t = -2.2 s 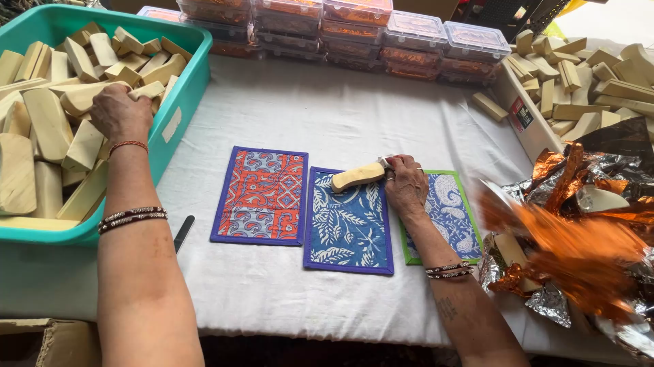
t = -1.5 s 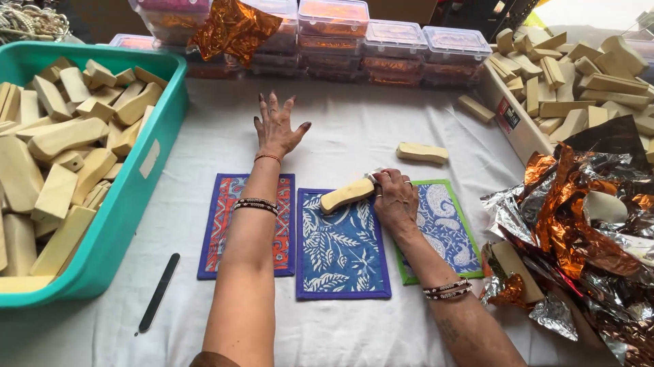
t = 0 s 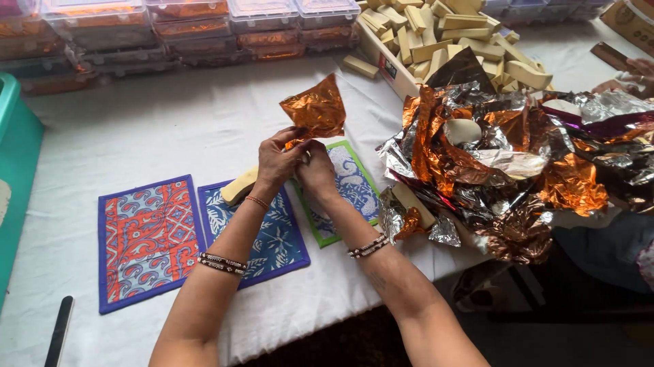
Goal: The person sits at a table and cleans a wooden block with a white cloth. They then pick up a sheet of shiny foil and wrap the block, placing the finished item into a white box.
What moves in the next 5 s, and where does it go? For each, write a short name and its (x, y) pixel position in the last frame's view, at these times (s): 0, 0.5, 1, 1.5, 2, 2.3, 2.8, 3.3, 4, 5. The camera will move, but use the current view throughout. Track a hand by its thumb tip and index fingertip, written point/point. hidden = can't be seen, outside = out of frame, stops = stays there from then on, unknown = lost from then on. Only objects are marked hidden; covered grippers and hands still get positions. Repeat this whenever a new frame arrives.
white cloth: (304, 158) (322, 152) stops
orange foil sheet: (315, 108) (402, 105) (467, 147) hidden hidden hidden hidden hidden hidden hidden
round white stone: (462, 131) (462, 131) (468, 134) (474, 137) (479, 139) (470, 142) (471, 141) (478, 145) (483, 153) (488, 161)
pile of silver and orange foil: (475, 158) (475, 166) (473, 157) (469, 165) (470, 167) (469, 169) (471, 170) (472, 168) (474, 171) (481, 168)
left hand: (308, 141)/(304, 128) (388, 120)/(384, 89) (490, 184)/(490, 164) (478, 177)/(471, 172) (474, 164)/(486, 151) (469, 168)/(464, 141) (472, 168)/(467, 138) (470, 170)/(467, 139) (462, 164)/(457, 138) (432, 159)/(419, 132)
right hand: (296, 157)/(303, 144) (474, 166)/(476, 148) (511, 174)/(505, 170) (476, 141)/(471, 125) (471, 149)/(476, 130) (481, 136)/(475, 135) (466, 155)/(469, 132) (469, 163)/(482, 134) (489, 161)/(486, 146) (483, 176)/(491, 147)

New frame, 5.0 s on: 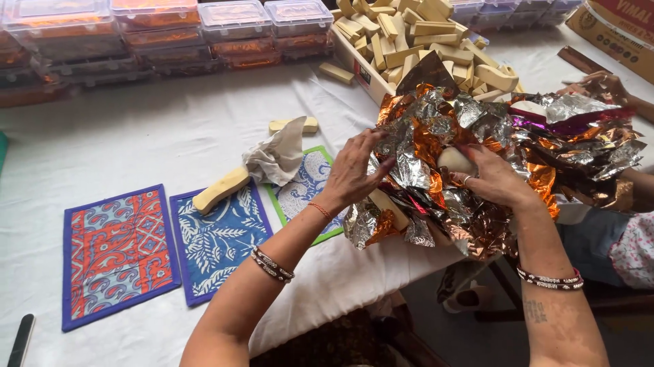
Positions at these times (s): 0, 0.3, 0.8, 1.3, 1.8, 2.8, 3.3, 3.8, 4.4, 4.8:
white cloth: (276, 156) (276, 156) (276, 156) (271, 142) (261, 151) (172, 177) (188, 174) (213, 168) (209, 168) (209, 175)
round white stone: (455, 161) (451, 155) (446, 155) (446, 153) (447, 162) (445, 176) stops
pile of silver and orange foil: (445, 168) (446, 163) (449, 164) (438, 165) (438, 165) (438, 165) (438, 162) (457, 166) (457, 164) (450, 168)
left hand: (397, 161)/(385, 135) (435, 171)/(437, 134) (417, 171)/(422, 142) (308, 169)/(299, 136) (251, 162)/(257, 155) (214, 186)/(197, 169) (223, 192)/(212, 176) stops
right hand: (452, 177)/(459, 148) (450, 171)/(459, 148) (441, 170)/(447, 155) (447, 166)/(452, 145) (453, 169)/(464, 146) (252, 136)/(261, 122) (393, 117)/(415, 93) (418, 153)/(435, 156) (426, 151)/(437, 158) (409, 137)/(438, 120)

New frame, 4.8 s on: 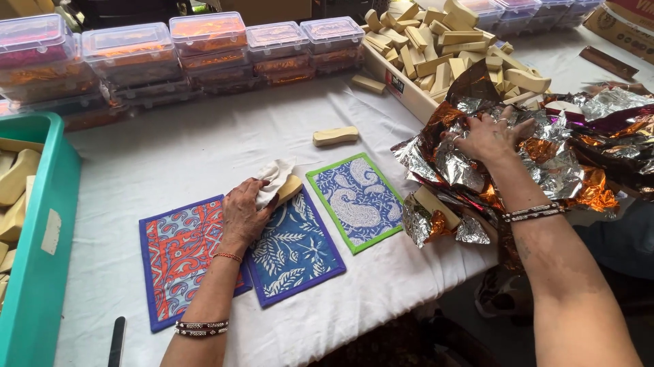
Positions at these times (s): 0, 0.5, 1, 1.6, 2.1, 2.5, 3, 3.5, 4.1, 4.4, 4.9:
curved pale wooden block: (289, 188) (289, 188) (289, 188) (289, 188) (289, 188) (289, 188) (289, 188) (288, 186) (254, 165) (252, 175) (259, 178)
curved pale wooden block: (335, 136) (335, 136) (335, 136) (335, 136) (335, 136) (335, 136) (330, 135) (310, 134) (299, 155) (271, 170) (277, 174)
white cloth: (274, 178) (276, 178) (274, 178) (273, 177) (271, 177) (242, 173) (249, 176) (218, 183) stops
pile of silver and orange foil: (490, 163) (492, 157) (495, 159) (489, 161) (465, 173) stops
left hand: (276, 198)/(266, 184) (279, 199)/(267, 184) (279, 199)/(267, 185) (279, 196)/(267, 182) (278, 195)/(265, 181) (241, 185)/(235, 169) (252, 191)/(246, 175) (291, 195)/(279, 177) (265, 174)/(251, 156) (280, 183)/(253, 163) (285, 183)/(259, 162)
right hand: (446, 135)/(472, 118) (467, 142)/(476, 124) (455, 150)/(471, 155) (461, 132)/(480, 117) (394, 139)/(400, 114) (280, 191)/(278, 170) (329, 142)/(326, 121) (318, 145)/(323, 134) (301, 163)/(300, 150) (280, 198)/(277, 166) (595, 80)/(576, 38)

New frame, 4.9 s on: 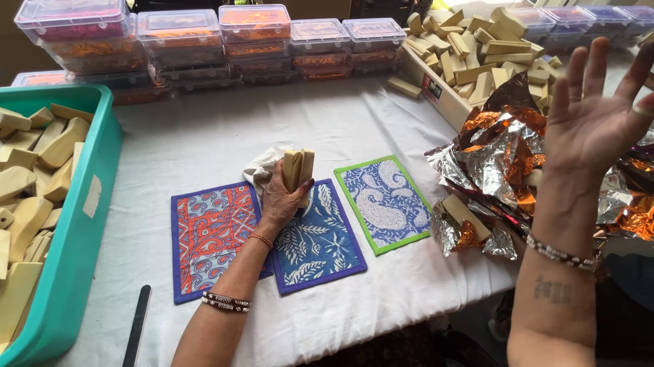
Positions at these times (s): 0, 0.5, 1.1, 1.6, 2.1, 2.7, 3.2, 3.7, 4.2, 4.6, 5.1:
curved pale wooden block: (291, 169) (286, 170) (248, 164) (266, 165) (294, 154) (295, 172) (276, 164) (307, 173) (308, 174) (306, 172) (303, 170)
curved pale wooden block: (307, 168) (299, 168) (266, 169) (281, 169) (296, 164) (299, 177) (288, 168) (311, 181) (311, 181) (332, 166) (313, 181)
white cloth: (262, 166) (262, 166) (287, 170) (414, 180) (311, 182) (318, 173) (309, 181) (349, 148) (317, 160) (285, 173) (337, 147)
left hand: (314, 178)/(290, 155) (308, 179)/(285, 158) (263, 166)/(258, 154) (287, 167)/(271, 159) (295, 172)/(285, 157) (290, 187)/(279, 163) (276, 178)/(266, 163) (303, 188)/(292, 170) (305, 188)/(295, 171) (300, 186)/(294, 176) (301, 177)/(289, 168)
right hand: outside/(640, 56) (531, 15)/(506, 7) (293, 186)/(292, 181) (461, 170)/(462, 173) (335, 182)/(332, 168) (329, 173)/(327, 157) (311, 195)/(320, 175) (356, 141)/(363, 122) (319, 159)/(324, 154) (295, 184)/(287, 168) (341, 149)/(342, 140)

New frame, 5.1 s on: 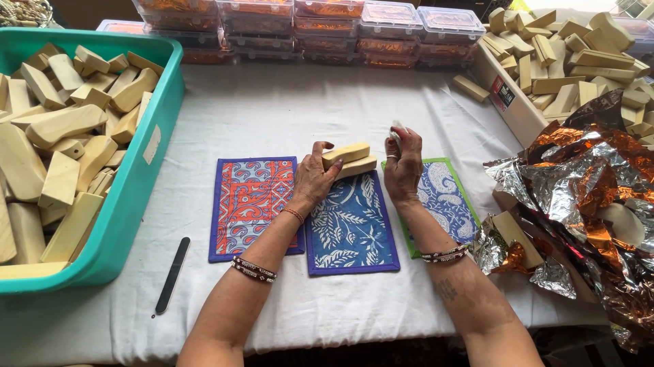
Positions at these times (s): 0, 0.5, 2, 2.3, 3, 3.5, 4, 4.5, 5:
curved pale wooden block: (345, 154) (346, 161) (343, 148) (361, 144) (357, 141) (358, 141) (351, 143) (349, 145) (354, 141)
curved pale wooden block: (356, 166) (353, 176) (347, 162) (354, 161) (369, 158) (380, 156) (357, 165) (354, 166) (350, 166)
white cloth: (395, 135) (363, 153) (375, 153) (341, 164) (340, 158) (340, 163) (383, 139) (374, 149) (350, 155)
left hand: (344, 160)/(333, 150) (345, 169)/(340, 158) (339, 179)/(324, 152) (342, 177)/(333, 162) (340, 166)/(329, 164) (350, 176)/(339, 166) (351, 182)/(335, 162) (348, 181)/(338, 162) (344, 166)/(336, 159)
right hand: (390, 139)/(392, 130) (362, 153)/(364, 141) (384, 150)/(381, 142) (347, 162)/(345, 148) (351, 162)/(343, 151) (354, 166)/(347, 148) (391, 140)/(390, 134) (375, 150)/(379, 145) (368, 158)/(359, 146)

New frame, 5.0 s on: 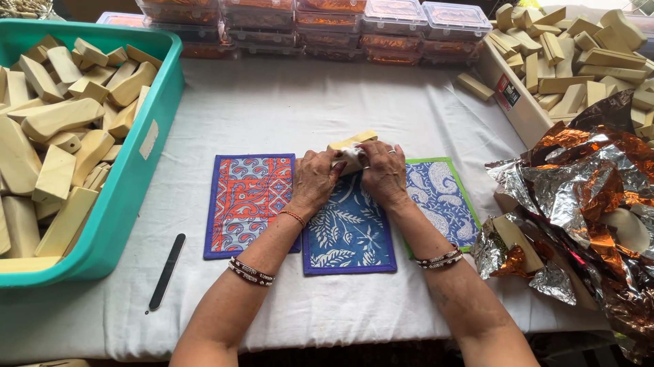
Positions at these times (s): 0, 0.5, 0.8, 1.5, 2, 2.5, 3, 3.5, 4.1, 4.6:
curved pale wooden block: (355, 141) (358, 142) (350, 146) (347, 165) (356, 160) (358, 161) (336, 172) (355, 162) stops
curved pale wooden block: (350, 166) (354, 166) (356, 166) (351, 174) (360, 168) (361, 172) (340, 182) (364, 175) (360, 177) (357, 178)
white cloth: (350, 155) (334, 159) (381, 146) (363, 144) (401, 142) (372, 148) (342, 161) (388, 143) (342, 155) (385, 142)
left hand: (345, 166)/(337, 159) (335, 167)/(333, 164) (336, 161)/(328, 145) (342, 171)/(334, 163) (345, 168)/(333, 166) (346, 170)/(343, 162) (348, 185)/(332, 159) (350, 187)/(337, 159) (340, 185)/(335, 143) (340, 187)/(349, 160)
right hand: (369, 158)/(359, 146) (343, 166)/(339, 153) (386, 146)/(387, 141) (364, 151)/(365, 141) (401, 136)/(404, 134) (377, 143)/(378, 144) (343, 162)/(346, 157) (391, 142)/(393, 137) (345, 164)/(346, 143) (386, 140)/(389, 134)

